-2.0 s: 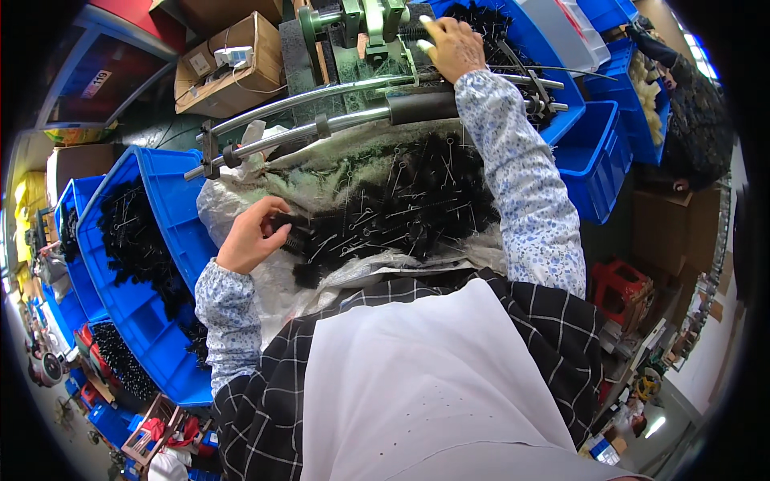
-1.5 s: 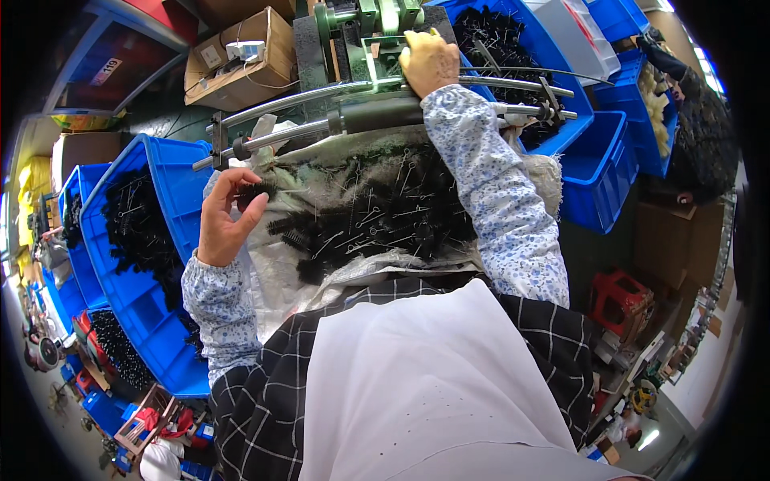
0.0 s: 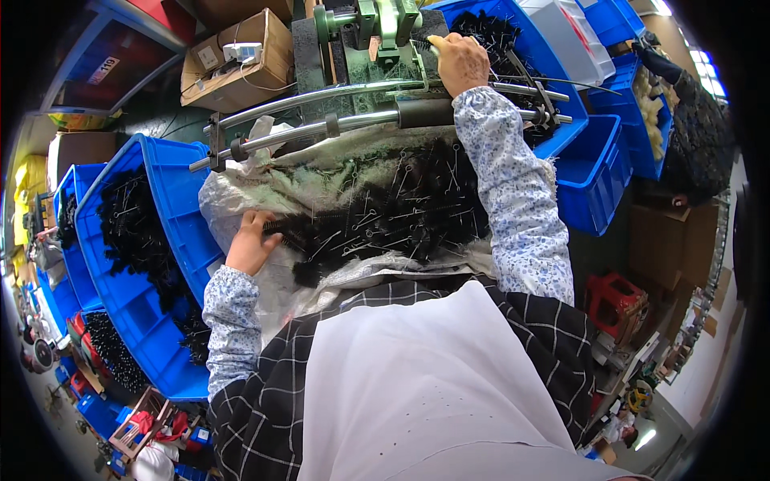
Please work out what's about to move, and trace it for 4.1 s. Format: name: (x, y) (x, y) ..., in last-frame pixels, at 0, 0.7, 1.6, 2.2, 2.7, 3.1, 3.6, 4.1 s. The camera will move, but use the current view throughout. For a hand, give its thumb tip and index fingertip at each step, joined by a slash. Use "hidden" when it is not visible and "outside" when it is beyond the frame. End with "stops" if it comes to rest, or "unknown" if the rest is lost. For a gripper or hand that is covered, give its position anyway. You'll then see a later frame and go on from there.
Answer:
sliding carriage with black sleeve: (430, 112) (430, 112) (430, 112) (430, 112) (430, 112) (430, 112) (424, 113) (403, 115)
black wire-handled brush: (421, 43) (424, 40) (441, 41) hidden hidden hidden hidden hidden
black wire-handled brush: (280, 227) (254, 208) (274, 161) (360, 138) (419, 43) (417, 42) (419, 40) (399, 42)
black wire-handled brush: hidden hidden hidden hidden hidden hidden (267, 193) (286, 180)
left hand: (271, 234)/(267, 214) (264, 209)/(257, 196) (267, 178)/(263, 156) (351, 156)/(341, 126) (296, 236)/(282, 221) (287, 238)/(277, 227) (260, 198)/(249, 187) (272, 190)/(262, 177)
right hand: (442, 47)/(432, 37) (443, 52)/(449, 34) (458, 40)/(457, 35) (380, 140)/(373, 119) (439, 49)/(432, 40) (433, 49)/(425, 39) (436, 56)/(441, 36) (421, 54)/(424, 37)

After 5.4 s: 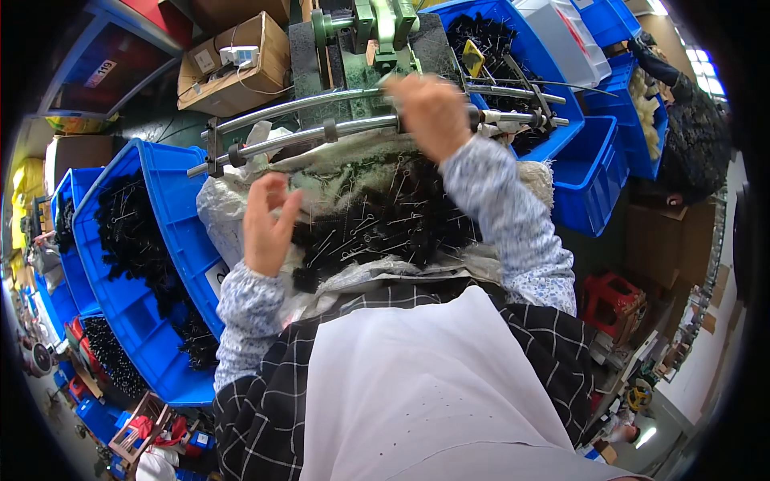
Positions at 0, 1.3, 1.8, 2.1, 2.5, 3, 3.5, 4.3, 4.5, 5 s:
sliding carriage with black sleeve: (436, 119) (436, 119) (370, 123) (415, 118) (427, 117) (427, 117) (427, 117) (370, 124) (404, 119) (430, 117)
black wire-handled brush: (385, 84) (419, 43) (388, 47) (412, 44) hidden hidden hidden hidden hidden hidden
black wire-handled brush: hidden (267, 204) (265, 197) (275, 188) (321, 165) (414, 59) (417, 49) (387, 46) (403, 46) hidden
black wire-handled brush: hidden hidden hidden hidden hidden hidden hidden (292, 196) (281, 190) (323, 171)
left hand: (299, 199)/(283, 185) (271, 207)/(258, 193) (273, 199)/(260, 186) (264, 195)/(252, 186) (308, 173)/(298, 160) (316, 200)/(304, 177) (308, 226)/(302, 208) (303, 202)/(298, 183) (288, 198)/(291, 177) (318, 183)/(314, 159)
right hand: (402, 94)/(396, 88) (434, 56)/(438, 38) (398, 56)/(404, 52) (430, 58)/(433, 40) (487, 37)/(484, 31) (427, 72)/(424, 67) (433, 54)/(428, 42) (401, 60)/(405, 46) (421, 60)/(425, 42) (501, 39)/(498, 29)

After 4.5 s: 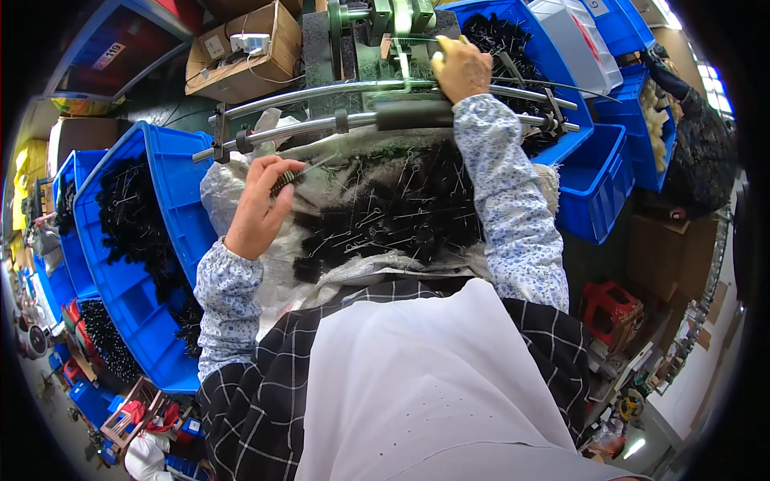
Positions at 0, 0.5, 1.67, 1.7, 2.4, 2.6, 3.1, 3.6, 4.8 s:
sliding carriage with black sleeve: (416, 114) (443, 114) (443, 114) (443, 114) (423, 114) (445, 114) stops
black wire-handled brush: (288, 179) (332, 163) (433, 41) (434, 39) (422, 40) (448, 42) hidden hidden hidden
black wire-handled brush: hidden hidden hidden hidden (312, 177) (321, 165) (392, 133) (394, 97) (437, 43)
left hand: (294, 188)/(298, 167) (326, 175)/(323, 150) (330, 208)/(326, 183) (322, 205)/(318, 181) (304, 189)/(296, 169) (313, 179)/(305, 159) (377, 152)/(373, 136) (348, 184)/(340, 156) (309, 210)/(311, 191)
right hand: (435, 56)/(440, 39) (516, 40)/(513, 30) (446, 51)/(447, 35) (451, 53)/(457, 37) (441, 55)/(445, 39) (469, 47)/(468, 38) (421, 116)/(423, 100) (423, 98)/(407, 88) (453, 56)/(461, 38)

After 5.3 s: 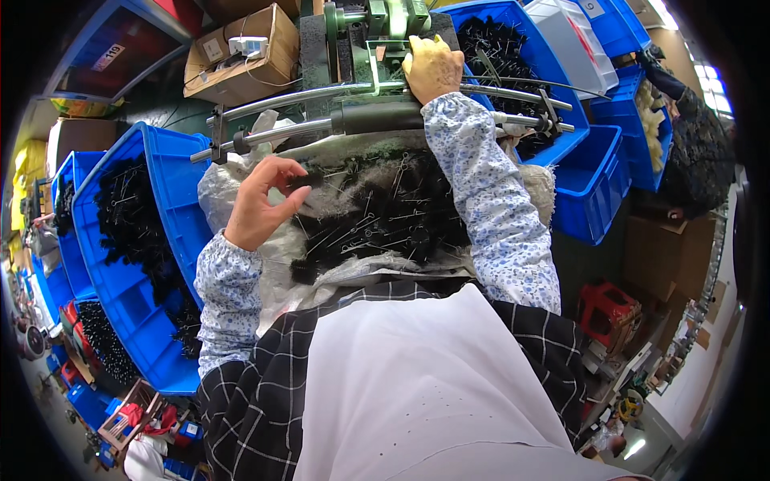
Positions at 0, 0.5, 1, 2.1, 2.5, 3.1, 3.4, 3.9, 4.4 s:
sliding carriage with black sleeve: (383, 117) (439, 115) (439, 115) (439, 115) (439, 115) (377, 117) (439, 115) (448, 115) (448, 115)
black wire-handled brush: (397, 43) (448, 42) hidden hidden hidden hidden hidden hidden hidden
black wire-handled brush: (306, 180) (332, 157) (369, 135) (426, 44) (432, 44) (395, 44) (440, 46) hidden hidden
black wire-handled brush: hidden hidden hidden hidden hidden hidden (325, 192) (311, 183) (351, 141)
left hand: (303, 193)/(298, 174) (308, 177)/(309, 157) (363, 159)/(362, 146) (359, 249)/(350, 217) (359, 256)/(353, 219) (335, 232)/(344, 194) (327, 203)/(327, 185) (308, 194)/(313, 171) (326, 179)/(318, 149)
right hand: (409, 55)/(415, 42) (475, 45)/(471, 38) (392, 155)/(387, 125) (442, 51)/(437, 39) (447, 57)/(457, 38) (408, 57)/(411, 45) (452, 60)/(457, 45) (511, 47)/(507, 37) (369, 151)/(356, 136)

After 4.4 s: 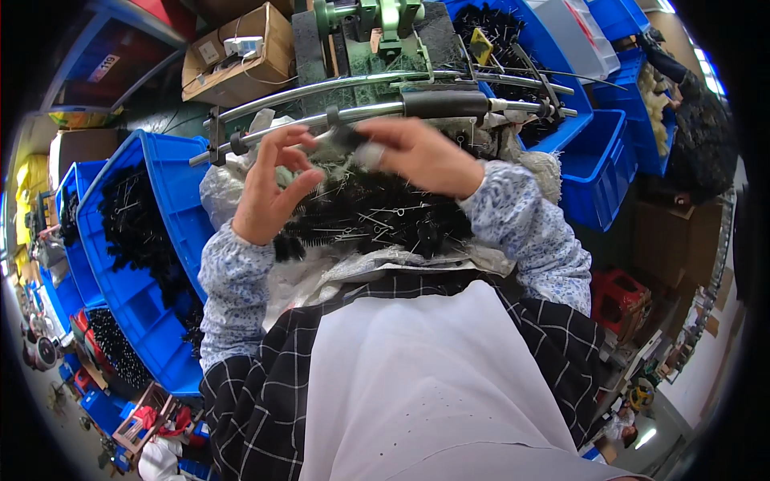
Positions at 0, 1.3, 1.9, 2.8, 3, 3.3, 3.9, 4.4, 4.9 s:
sliding carriage with black sleeve: (445, 103) (419, 108) (433, 105) (437, 106) (437, 106) (437, 106) (437, 106) (417, 108) (427, 106)
black wire-handled brush: (346, 136) (422, 33) (430, 33) hidden hidden hidden hidden hidden hidden
black wire-handled brush: hidden (270, 194) (290, 185) (402, 57) (431, 36) (427, 36) (423, 32) (416, 34) (423, 33)
black wire-handled brush: hidden hidden hidden hidden (299, 201) (298, 195) (295, 179) (282, 172) (285, 161)
left hand: (323, 176)/(314, 145) (272, 182)/(288, 161) (278, 144)/(296, 157) (325, 173)/(313, 137) (299, 212)/(290, 187) (302, 204)/(293, 188) (296, 200)/(285, 185) (273, 189)/(264, 170) (270, 173)/(270, 149)
right hand: (366, 145)/(352, 130) (437, 45)/(441, 33) (448, 46)/(450, 31) (425, 66)/(423, 63) (452, 40)/(448, 35) (446, 40)/(440, 31) (435, 39)/(433, 29) (433, 48)/(436, 32) (439, 46)/(442, 31)

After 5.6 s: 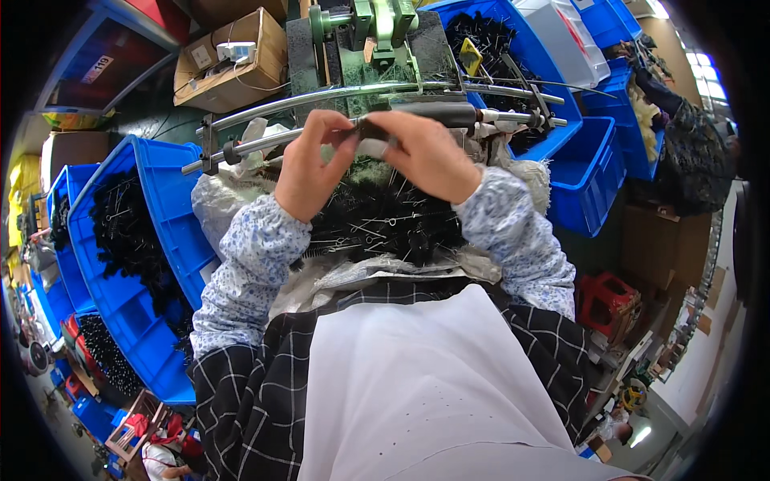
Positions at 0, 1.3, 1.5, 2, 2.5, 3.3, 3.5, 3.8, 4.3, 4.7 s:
sliding carriage with black sleeve: (433, 114) (433, 114) (423, 115) (390, 118) (431, 115) (431, 115) (431, 115) (431, 115) (376, 121) (431, 114)
black wire-handled brush: (367, 129) (411, 39) (420, 44) (395, 46) (454, 39) hidden hidden hidden hidden hidden
black wire-handled brush: hidden (268, 168) (270, 163) (290, 147) (336, 147) (417, 46) (414, 45) (418, 40) (387, 45) (426, 42)
black wire-handled brush: hidden hidden hidden hidden hidden hidden hidden hidden (331, 200) (309, 169)
left hand: (349, 145)/(341, 126) (275, 175)/(260, 156) (271, 177)/(257, 156) (284, 165)/(279, 141) (319, 161)/(316, 141) (333, 231)/(347, 214) (330, 234)/(346, 218) (331, 234)/(345, 215) (335, 219)/(339, 188) (304, 185)/(309, 158)
right hand: (383, 138)/(375, 114) (429, 50)/(431, 35) (435, 56)/(441, 40) (410, 56)/(413, 42) (483, 37)/(479, 32) (433, 50)/(430, 41) (428, 48)/(425, 39) (434, 52)/(438, 37) (398, 56)/(402, 43) (442, 52)/(445, 41)

